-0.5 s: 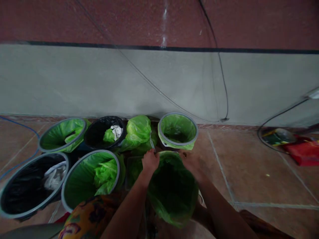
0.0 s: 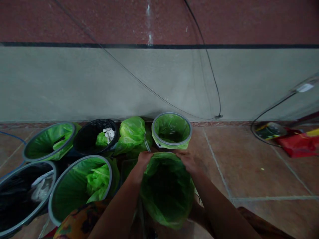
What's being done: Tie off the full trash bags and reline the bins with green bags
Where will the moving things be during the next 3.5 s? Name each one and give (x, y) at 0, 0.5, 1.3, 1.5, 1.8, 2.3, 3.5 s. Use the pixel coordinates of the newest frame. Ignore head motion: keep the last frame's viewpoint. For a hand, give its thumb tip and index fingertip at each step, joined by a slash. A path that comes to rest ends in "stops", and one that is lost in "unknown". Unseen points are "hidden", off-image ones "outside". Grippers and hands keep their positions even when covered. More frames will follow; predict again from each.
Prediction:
left hand: (152, 156)/(153, 158) (150, 161)/(150, 158) (143, 189)/(142, 184) (140, 190)/(133, 184) (148, 222)/(155, 213) (159, 232)/(163, 233) (147, 223)/(153, 212)
right hand: (176, 154)/(174, 156) (180, 161)/(178, 160) (187, 190)/(189, 183) (194, 192)/(203, 187) (185, 221)/(176, 215) (197, 230)/(192, 229) (189, 220)/(179, 203)

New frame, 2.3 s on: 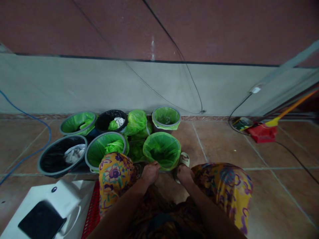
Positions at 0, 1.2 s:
left hand: (157, 169)/(159, 172) (150, 168)/(153, 165)
right hand: (180, 170)/(178, 172) (176, 167)/(170, 161)

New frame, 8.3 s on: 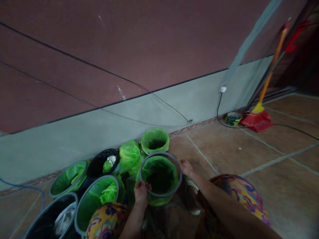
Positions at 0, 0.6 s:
right hand: (178, 161)/(177, 166) (176, 169)/(175, 169)

